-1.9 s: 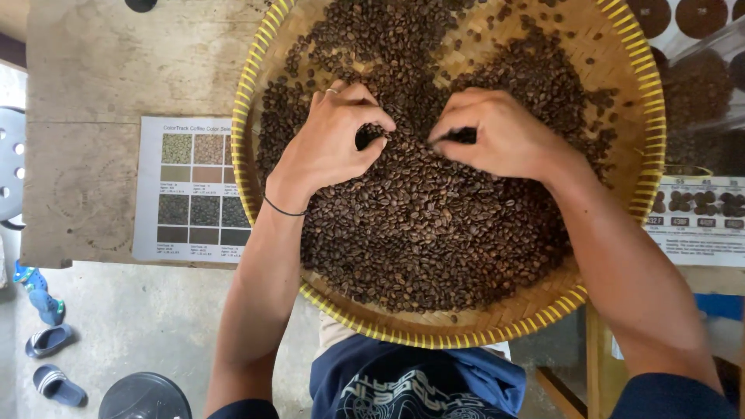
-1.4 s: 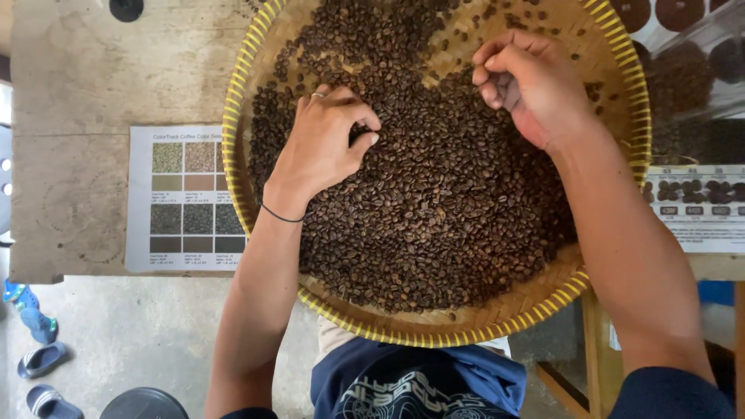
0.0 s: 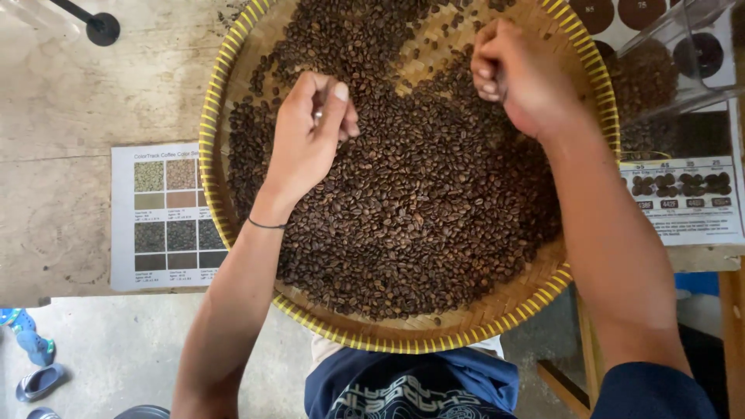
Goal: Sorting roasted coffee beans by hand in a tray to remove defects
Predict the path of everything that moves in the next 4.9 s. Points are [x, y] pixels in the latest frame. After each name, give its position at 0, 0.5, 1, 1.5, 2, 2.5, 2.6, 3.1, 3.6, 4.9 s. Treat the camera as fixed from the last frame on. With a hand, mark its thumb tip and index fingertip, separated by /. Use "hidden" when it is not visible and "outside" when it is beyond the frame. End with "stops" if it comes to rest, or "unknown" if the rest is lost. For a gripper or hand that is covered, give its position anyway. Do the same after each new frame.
left hand: [342, 91]/[345, 105] [380, 69]/[395, 58] [437, 116]/[437, 111] [406, 98]/[414, 95] [395, 69]/[416, 84] [386, 64]/[407, 76] [383, 64]/[401, 71] [382, 61]/[400, 75] [440, 101]/[449, 97] [310, 55]/[318, 54]
right hand: [485, 59]/[479, 52] [457, 106]/[458, 107] [474, 92]/[472, 100] [493, 51]/[495, 56] [464, 72]/[463, 67] [485, 52]/[479, 55] [487, 47]/[478, 58] [446, 94]/[449, 92] [490, 64]/[488, 56] [442, 110]/[445, 113]

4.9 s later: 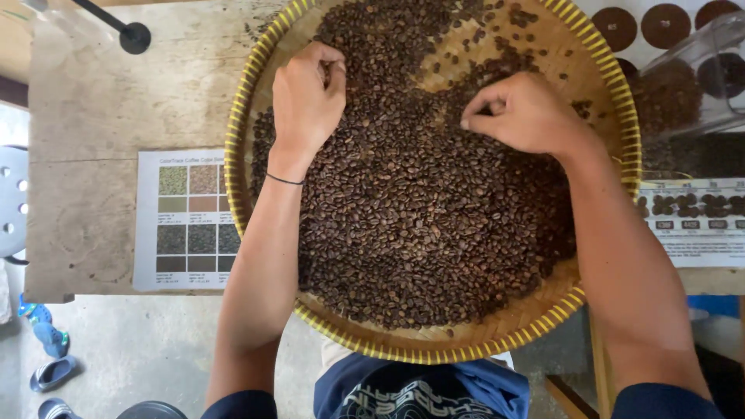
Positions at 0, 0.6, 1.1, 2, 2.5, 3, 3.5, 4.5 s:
left hand: [335, 67]/[343, 66] [366, 131]/[367, 123] [324, 56]/[326, 82] [328, 118]/[329, 123] [316, 156]/[312, 150] [332, 110]/[337, 116] [306, 71]/[311, 80] [310, 70]/[311, 99]
right hand: [463, 123]/[465, 127] [433, 124]/[429, 110] [402, 135]/[397, 129] [386, 115]/[371, 125] [375, 134]/[377, 134] [363, 154]/[356, 154] [395, 145]/[389, 132] [401, 113]/[399, 121]

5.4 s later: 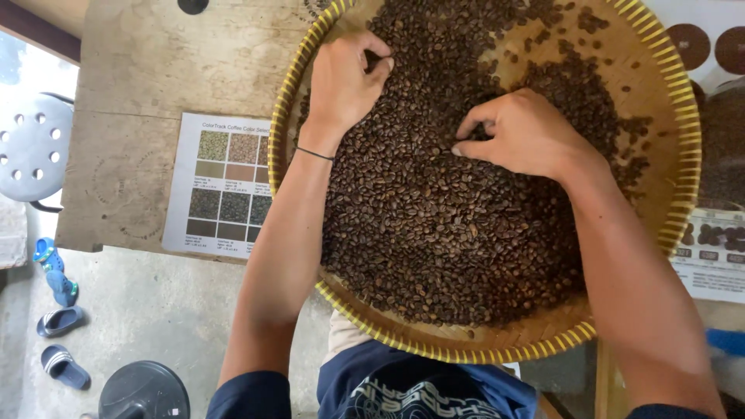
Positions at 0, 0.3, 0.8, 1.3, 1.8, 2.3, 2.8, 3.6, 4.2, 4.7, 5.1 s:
left hand: [388, 62]/[390, 55] [394, 68]/[392, 67] [359, 31]/[366, 33] [382, 63]/[382, 66] [378, 50]/[382, 65] [382, 56]/[390, 38] [367, 29]/[366, 40] [395, 81]/[399, 82] [397, 95]/[398, 90] [389, 86]/[400, 85] [407, 92]/[407, 91]
right hand: [456, 150]/[459, 137] [466, 125]/[464, 125] [477, 84]/[471, 89] [474, 86]/[468, 89] [471, 90]/[465, 90] [471, 89]/[465, 93] [470, 89]/[464, 94] [475, 131]/[473, 131] [487, 107]/[480, 107] [481, 111]/[475, 109] [480, 111]/[474, 109]

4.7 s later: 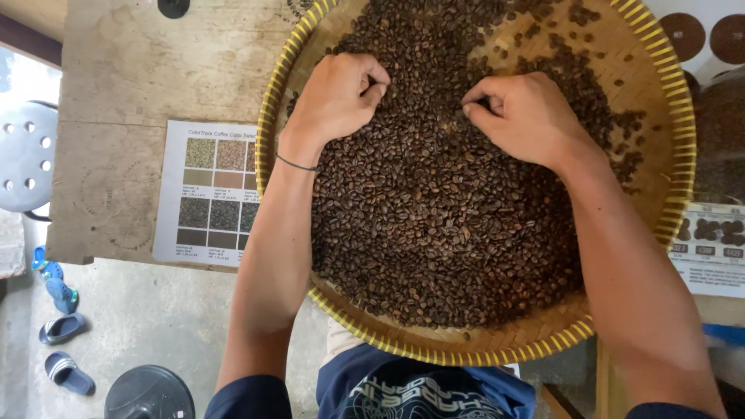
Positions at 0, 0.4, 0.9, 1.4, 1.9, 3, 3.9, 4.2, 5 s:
left hand: [376, 88]/[387, 86] [395, 94]/[395, 93] [373, 92]/[388, 89] [375, 92]/[384, 94] [422, 50]/[428, 71] [334, 27]/[333, 41] [311, 26]/[331, 31] [319, 33]/[339, 36] [382, 39]/[400, 52]
right hand: [471, 111]/[465, 109] [469, 111]/[464, 109] [471, 114]/[463, 107] [479, 99]/[474, 99] [542, 35]/[536, 60] [446, 131]/[449, 87] [338, 141]/[311, 132] [364, 144]/[336, 142] [507, 84]/[491, 93]

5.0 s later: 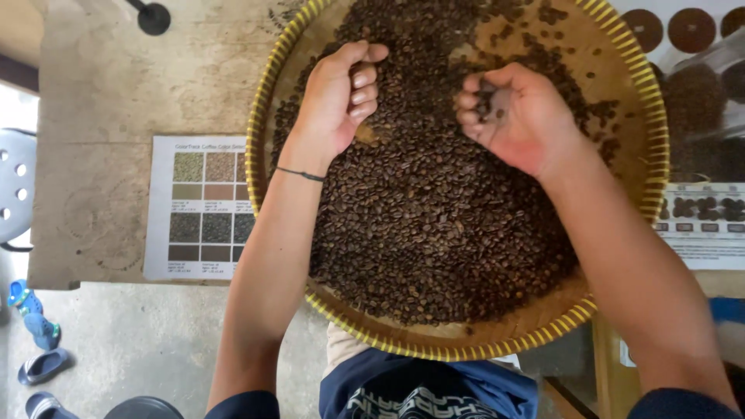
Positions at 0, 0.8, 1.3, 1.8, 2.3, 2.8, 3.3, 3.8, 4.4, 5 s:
small handful of roasted coffee beans: [487, 102] [479, 110] [472, 109] [481, 100] [477, 101] [479, 108] [472, 109] hidden hidden hidden
bunch of defective coffee beans: hidden hidden hidden [395, 101] hidden hidden hidden hidden [454, 114] hidden
left hand: [366, 44]/[384, 54] [475, 130]/[482, 113] [452, 96]/[465, 97] [403, 59]/[405, 83] [434, 87]/[455, 80] [464, 112]/[471, 103] [455, 115]/[454, 109] [407, 60]/[402, 81] [425, 79]/[474, 72] [543, 66]/[541, 25]
right hand: [488, 79]/[474, 89] [510, 51]/[440, 80] [502, 54]/[448, 79] [500, 66]/[456, 69] [477, 100]/[458, 69] [483, 91]/[454, 75] [482, 90]/[450, 74] [492, 72]/[446, 97] [492, 79]/[466, 91] [471, 107]/[467, 135]

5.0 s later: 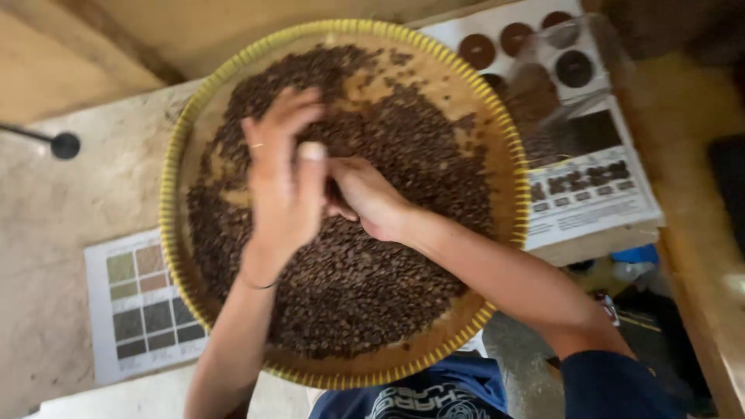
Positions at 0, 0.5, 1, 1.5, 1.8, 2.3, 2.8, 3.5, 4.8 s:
large handful of roasted coffee beans: hidden hidden hidden hidden hidden hidden hidden [266, 171] [286, 162]
left hand: [315, 144]/[320, 108] [314, 228]/[316, 206] [305, 233]/[295, 205] [302, 242]/[274, 207] [259, 223]/[247, 202] [264, 155]/[255, 125] [336, 178]/[336, 156] [256, 131]/[268, 151] [256, 136]/[304, 122]
right hand: [322, 165]/[320, 191] [503, 51]/[504, 111] [593, 20]/outside [340, 207]/[345, 159] [311, 224]/[297, 219] [354, 116]/[344, 116] [365, 104]/[354, 105] [341, 131]/[329, 131] [343, 113]/[339, 131]

